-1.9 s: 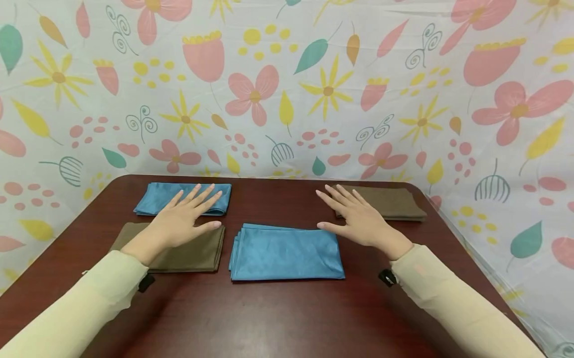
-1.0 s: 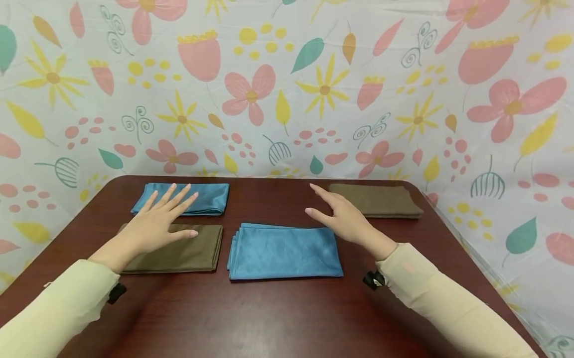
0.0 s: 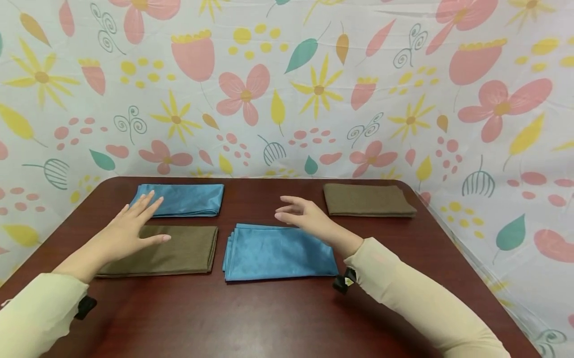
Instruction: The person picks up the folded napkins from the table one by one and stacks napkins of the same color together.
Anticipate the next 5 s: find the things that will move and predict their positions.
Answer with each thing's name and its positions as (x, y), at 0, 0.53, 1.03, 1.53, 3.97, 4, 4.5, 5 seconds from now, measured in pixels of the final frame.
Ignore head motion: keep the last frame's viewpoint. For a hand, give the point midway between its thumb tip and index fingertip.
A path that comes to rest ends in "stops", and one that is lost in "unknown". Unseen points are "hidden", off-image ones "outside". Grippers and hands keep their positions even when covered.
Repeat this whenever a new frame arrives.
folded brown napkin: (160, 251) (160, 251) (160, 251) (160, 251) (158, 251) (157, 252) (158, 248) (161, 235)
left hand: (176, 217) (159, 217) (147, 222) (134, 231) (128, 254) (128, 254) (117, 239) (118, 231)
right hand: (287, 206) (279, 213) (270, 216) (258, 222) (216, 241) (217, 240) (220, 239) (227, 225)

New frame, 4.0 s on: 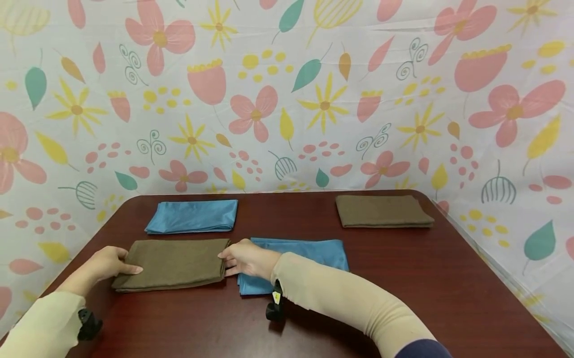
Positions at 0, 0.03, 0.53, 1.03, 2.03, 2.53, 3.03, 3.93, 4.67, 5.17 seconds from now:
folded brown napkin: (175, 264) (174, 264) (175, 260) (178, 247) (206, 218) (225, 207) (240, 202) (269, 191) (288, 186) (303, 188)
left hand: (148, 267) (148, 267) (138, 253) (140, 244) (174, 219) (192, 206) (204, 200) (235, 190) (253, 185) (266, 187)
right hand: (230, 253) (230, 253) (233, 251) (240, 237) (266, 210) (286, 199) (301, 193) (330, 184) (349, 181) (361, 183)

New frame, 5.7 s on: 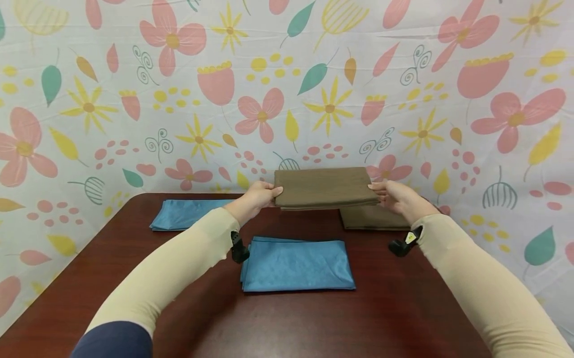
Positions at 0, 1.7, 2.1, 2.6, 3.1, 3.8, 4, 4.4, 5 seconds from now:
folded brown napkin: (324, 188) (376, 189) (378, 193) (379, 198) (380, 202) (382, 208) stops
left hand: (289, 188) (343, 189) (347, 193) (350, 196) (350, 200) (351, 208) stops
right hand: (378, 183) (423, 184) (428, 185) (431, 193) (431, 198) (435, 205) (430, 203) (434, 206) (437, 207)

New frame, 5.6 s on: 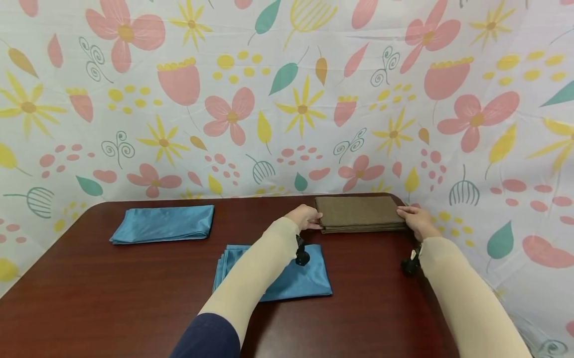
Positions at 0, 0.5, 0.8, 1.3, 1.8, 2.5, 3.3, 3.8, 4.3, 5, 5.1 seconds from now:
left hand: (328, 213) (328, 213) (325, 213) (318, 211) (311, 204) (294, 203) (268, 211) (253, 219) (236, 232) (225, 256) (227, 257)
right hand: (408, 208) (408, 210) (412, 210) (417, 204) (415, 201) (399, 198) (378, 204) (360, 213) (345, 229) (336, 248) (334, 250)

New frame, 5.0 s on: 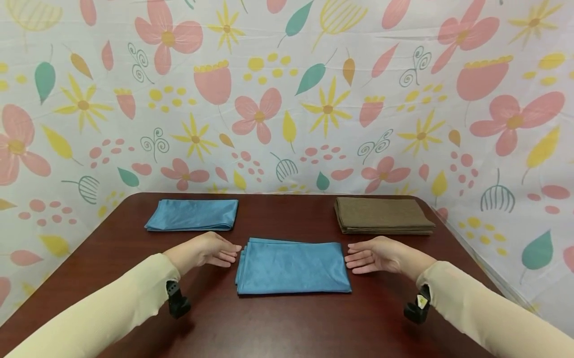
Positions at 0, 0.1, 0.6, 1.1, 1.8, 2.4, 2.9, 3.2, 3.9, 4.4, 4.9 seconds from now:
folded blue napkin: (292, 266) (292, 266) (293, 269) (293, 270) (293, 265) (295, 263) (294, 248) (292, 241) (283, 231) (275, 223) (268, 217)
left hand: (249, 249) (251, 250) (258, 256) (260, 257) (263, 253) (257, 254) (259, 241) (257, 236) (245, 221) (238, 213) (231, 208)
right hand: (357, 248) (356, 250) (347, 256) (343, 259) (344, 255) (344, 252) (344, 240) (345, 234) (336, 222) (329, 215) (323, 210)

